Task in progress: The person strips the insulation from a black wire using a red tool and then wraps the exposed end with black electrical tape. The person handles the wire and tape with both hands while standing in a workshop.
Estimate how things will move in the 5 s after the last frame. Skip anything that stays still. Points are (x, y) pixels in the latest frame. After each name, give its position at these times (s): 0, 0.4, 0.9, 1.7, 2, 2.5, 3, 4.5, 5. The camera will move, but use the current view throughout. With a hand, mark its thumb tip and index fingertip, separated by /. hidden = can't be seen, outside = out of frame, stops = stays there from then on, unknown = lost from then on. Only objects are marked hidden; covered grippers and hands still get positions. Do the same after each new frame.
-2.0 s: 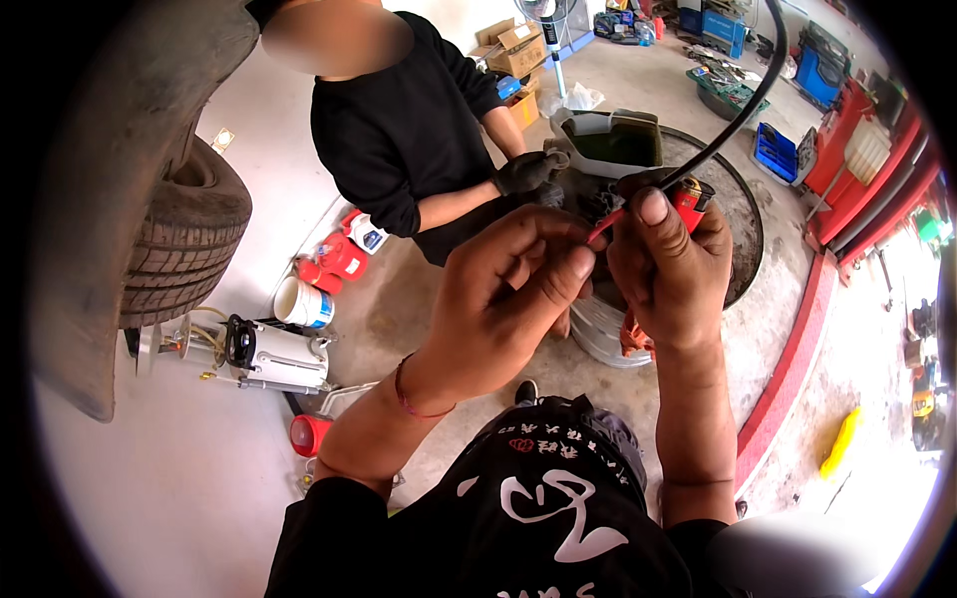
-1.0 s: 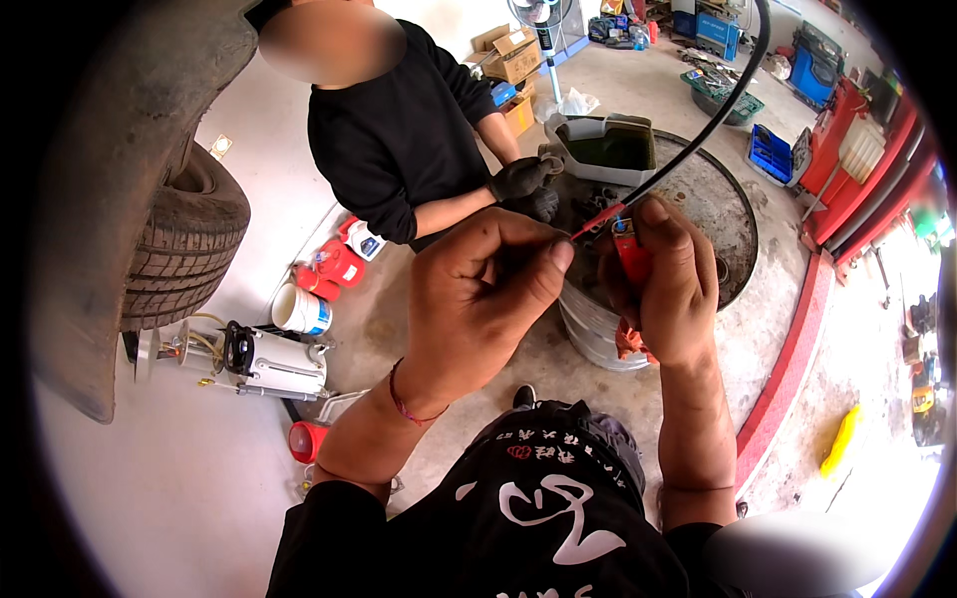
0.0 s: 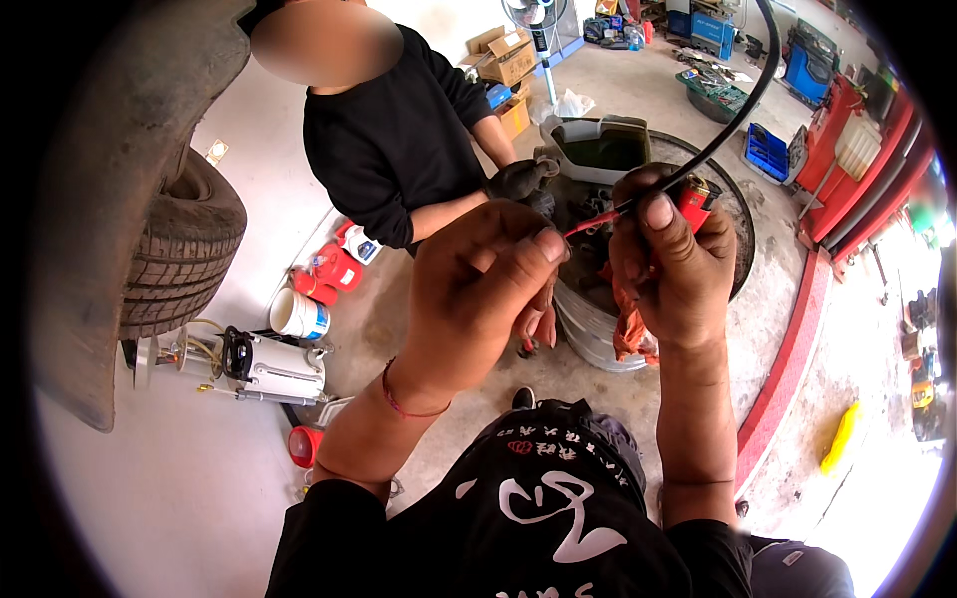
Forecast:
black cable with red wire end: (715, 145) (676, 115) (681, 105) (692, 109) (675, 112) (662, 87) (637, 82) (677, 102) (676, 99)
red lighter: (692, 205) (623, 251) (624, 235) (622, 249) (626, 211) (604, 254) (611, 230) (651, 223) (648, 231)
left hand: (554, 243)/(557, 245) (552, 234)/(552, 239) (546, 234)/(550, 238) (559, 229)/(561, 240) (559, 238)/(559, 242) (545, 245)/(528, 234) (535, 235)/(543, 216) (550, 263)/(559, 238) (558, 263)/(547, 246)
right hand: (655, 193)/(619, 185) (657, 187)/(609, 238) (650, 181)/(624, 232) (645, 187)/(599, 223) (594, 208)/(580, 212) (616, 199)/(586, 243) (626, 189)/(609, 229) (621, 231)/(591, 204) (654, 207)/(590, 225)

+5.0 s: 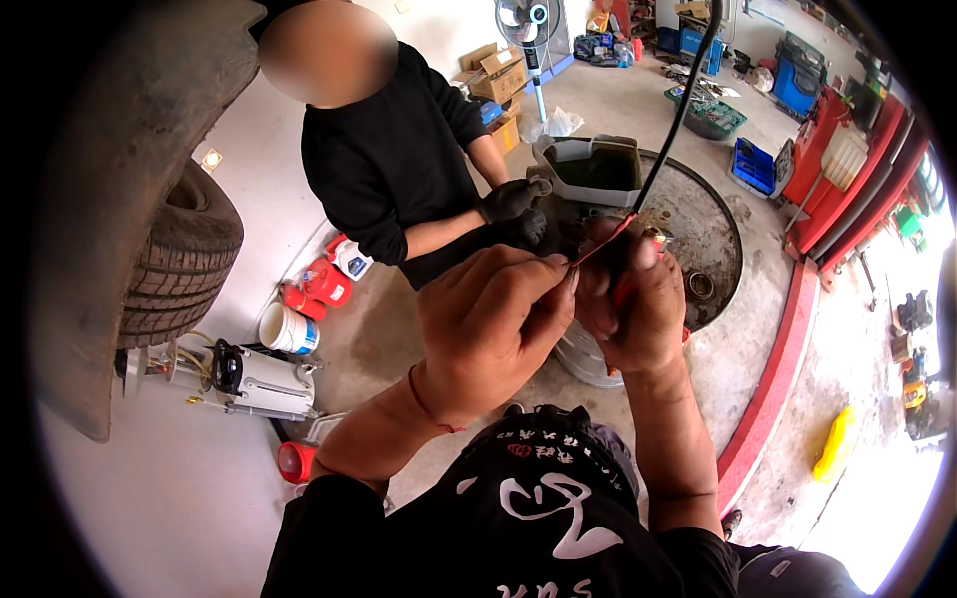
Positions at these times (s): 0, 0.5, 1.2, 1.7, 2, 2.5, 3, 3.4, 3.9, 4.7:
black cable with red wire end: (674, 130) (673, 132) (664, 125) (534, 161) (502, 160) (535, 128) (580, 143) (607, 119) (604, 117) (655, 141)
red lighter: (646, 254) (625, 268) (653, 213) hidden hidden hidden hidden hidden hidden hidden
roll of black electrical tape: hidden hidden hidden hidden hidden (536, 273) (588, 268) (548, 266) (529, 217) (533, 187)
left hand: (561, 284)/(553, 269) (559, 277)/(555, 264) (591, 221)/(599, 233) (492, 194)/(525, 209) (462, 205)/(494, 213) (468, 224)/(493, 209) (518, 237)/(532, 195) (499, 244)/(514, 222) (505, 246)/(505, 232) (504, 232)/(511, 222)
right hand: (652, 231)/(592, 248) (655, 223)/(597, 276) (631, 203)/(607, 208) (646, 302)/(654, 295) (642, 287)/(649, 278) (535, 279)/(547, 264) (597, 245)/(595, 226) (542, 239)/(545, 220) (591, 227)/(535, 234) (535, 225)/(538, 193)

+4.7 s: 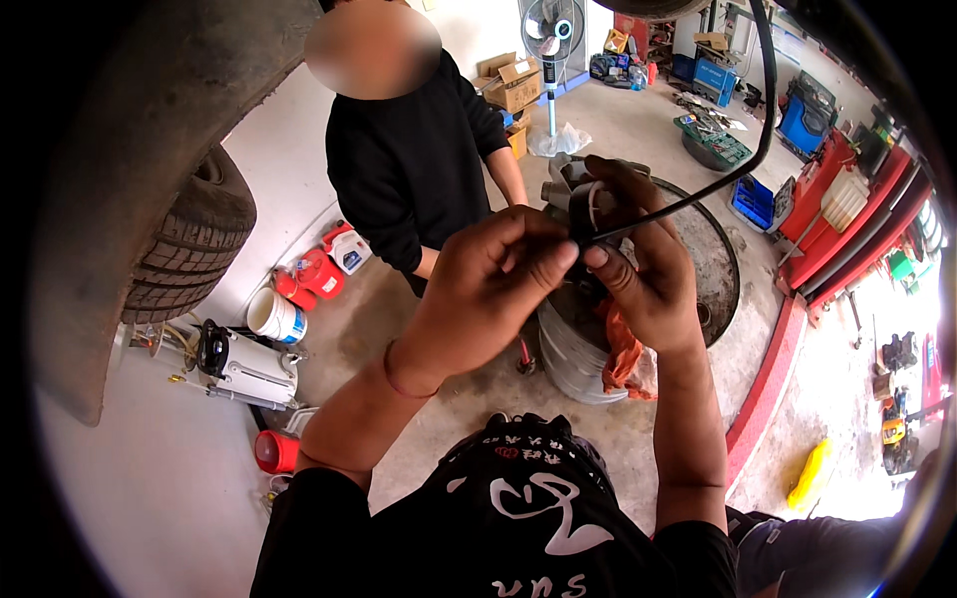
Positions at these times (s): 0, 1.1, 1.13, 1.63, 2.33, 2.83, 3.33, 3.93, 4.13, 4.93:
black cable with red wire end: (706, 191) (731, 223) (731, 232) (768, 169) (743, 250) (745, 223) (761, 225) (740, 183) (726, 175) hidden
roll of black electrical tape: (589, 214) (639, 239) (641, 242) hidden hidden (641, 300) (612, 203) (633, 227) (622, 220) (580, 278)
left hand: (560, 253)/(564, 245) (597, 256)/(596, 238) (596, 260)/(596, 245) (610, 273)/(614, 248) (603, 262)/(607, 237) (619, 282)/(632, 261) (593, 215)/(603, 235) (585, 225)/(584, 222) (593, 268)/(607, 246) (579, 260)/(566, 248)
right hand: (588, 250)/(591, 220) (618, 273)/(618, 258) (620, 277)/(618, 258) (676, 279)/(681, 216) (632, 288)/(639, 274) (660, 256)/(647, 260) (643, 251)/(643, 243) (653, 238)/(653, 218) (646, 233)/(643, 210) (609, 279)/(619, 256)

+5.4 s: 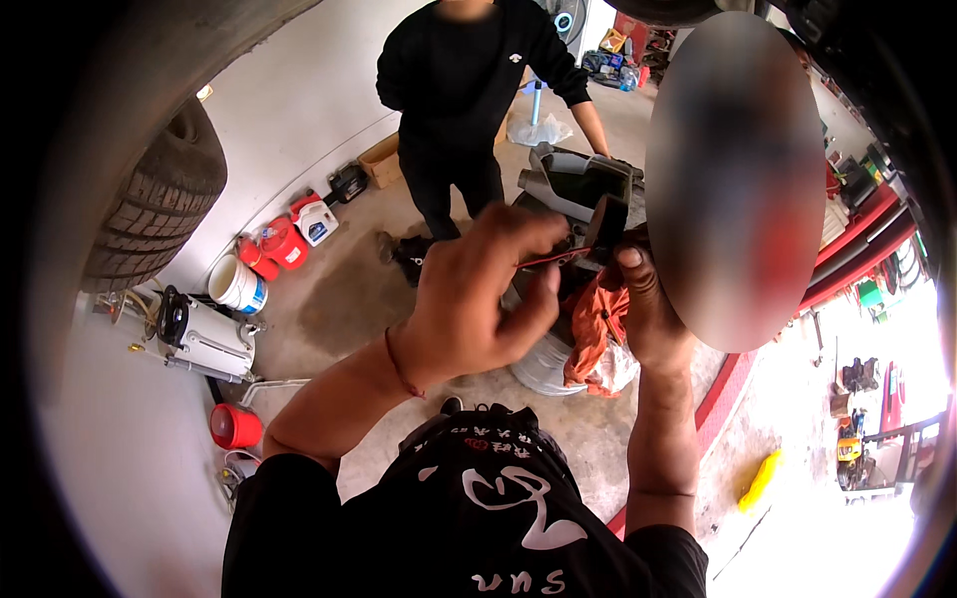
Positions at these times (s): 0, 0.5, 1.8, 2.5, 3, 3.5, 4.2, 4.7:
black cable with red wire end: hidden (746, 217) (734, 209) (706, 189) (752, 230) (752, 215) (736, 231) (734, 284)
roll of black electrical tape: (606, 227) (576, 279) (570, 261) (602, 295) (570, 203) (587, 238) (587, 314) (573, 230)
left hand: (553, 257)/(561, 214) (576, 253)/(572, 226) (566, 254)/(554, 229) (575, 278)/(596, 273) (571, 216)/(577, 207) (562, 251)/(586, 226) (568, 285)/(585, 279) (563, 238)/(574, 236)
right hand: (615, 254)/(628, 237) (612, 254)/(621, 232) (611, 269)/(615, 251) (618, 260)/(613, 247) (620, 250)/(628, 223) (616, 245)/(620, 227) (608, 272)/(602, 255) (608, 262)/(613, 249)

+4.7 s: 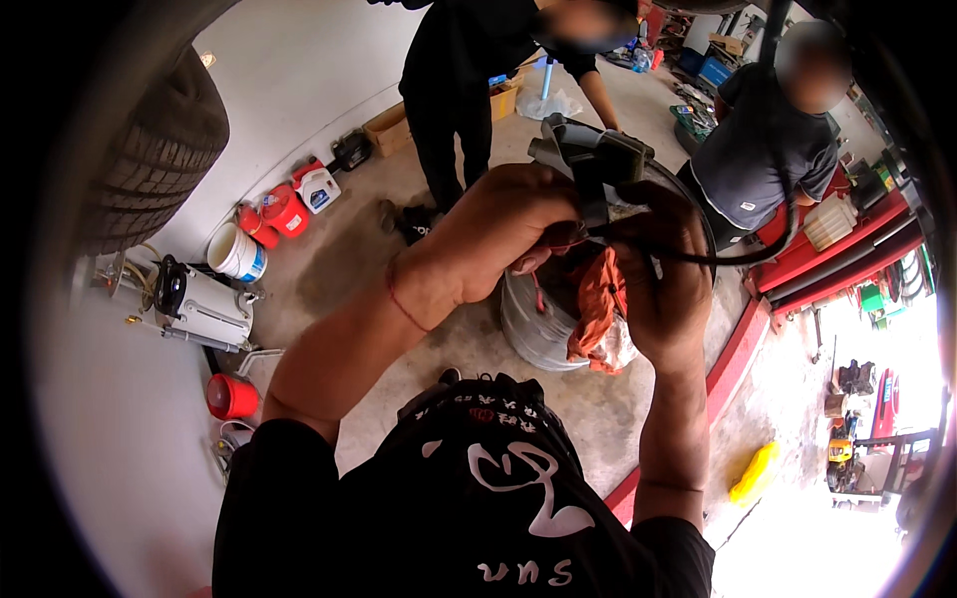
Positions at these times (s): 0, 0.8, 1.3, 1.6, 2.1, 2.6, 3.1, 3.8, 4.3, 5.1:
black cable with red wire end: (755, 257) (771, 210) (792, 251) (786, 232) (749, 302) (704, 331) (757, 259) (744, 239) (766, 203) (690, 236)
roll of black electrical tape: (591, 191) (595, 288) (605, 227) (598, 216) (587, 199) hidden hidden (581, 191) (599, 243) hidden
left hand: (581, 199)/(591, 198) (580, 255)/(604, 236) (570, 203)/(573, 170) (564, 245)/(592, 225) (561, 201)/(576, 199) (567, 215)/(600, 185) (573, 224)/(591, 204) (574, 191)/(584, 181) (556, 234)/(591, 199) (558, 212)/(560, 181)
right hand: (627, 225)/(633, 212) (628, 240)/(618, 228) (623, 239)/(632, 224) (620, 228)/(621, 218) (608, 230)/(613, 216) (594, 256)/(621, 212) (607, 249)/(635, 203) (614, 231)/(619, 225) (635, 216)/(626, 206) (604, 239)/(608, 224)

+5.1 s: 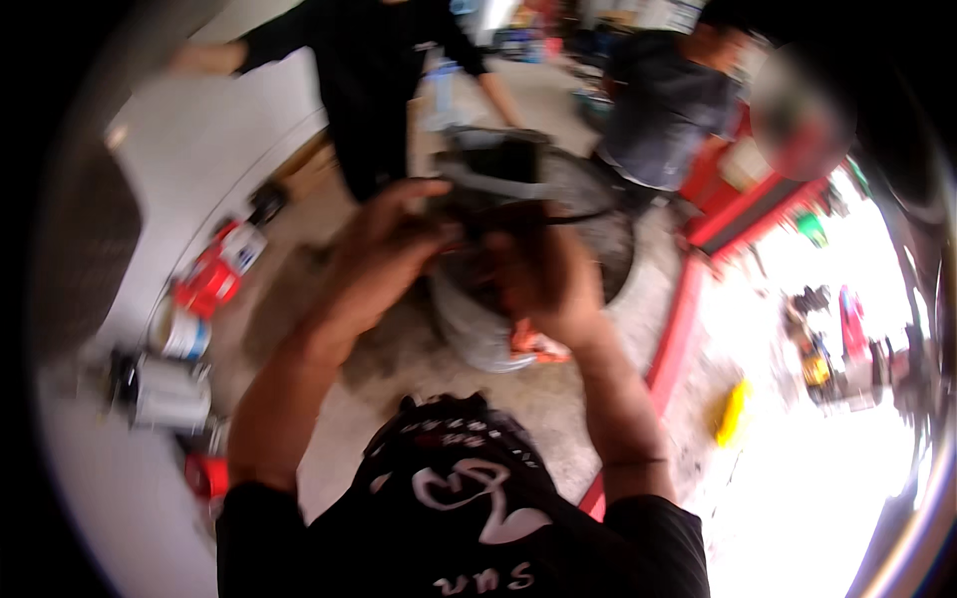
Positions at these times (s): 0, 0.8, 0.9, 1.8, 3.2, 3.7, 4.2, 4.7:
black cable with red wire end: (576, 218) (578, 163) hidden hidden (705, 302) (670, 208) (695, 281) (612, 190)
roll of black electrical tape: hidden (397, 238) (401, 239) (438, 252) (452, 242) (503, 274) (528, 280) (550, 235)
left hand: (445, 229)/(444, 199) (421, 229)/(431, 196) (419, 218)/(426, 196) (451, 240)/(460, 201) (467, 234)/(461, 220) (480, 250)/(487, 229) (487, 248)/(504, 231) (500, 251)/(516, 237)
right hand: (492, 243)/(494, 228) (483, 253)/(494, 218) (483, 257)/(504, 217) (497, 262)/(511, 231) (524, 258)/(530, 248) (550, 243)/(530, 231) (505, 278)/(555, 214) (579, 273)/(593, 250)

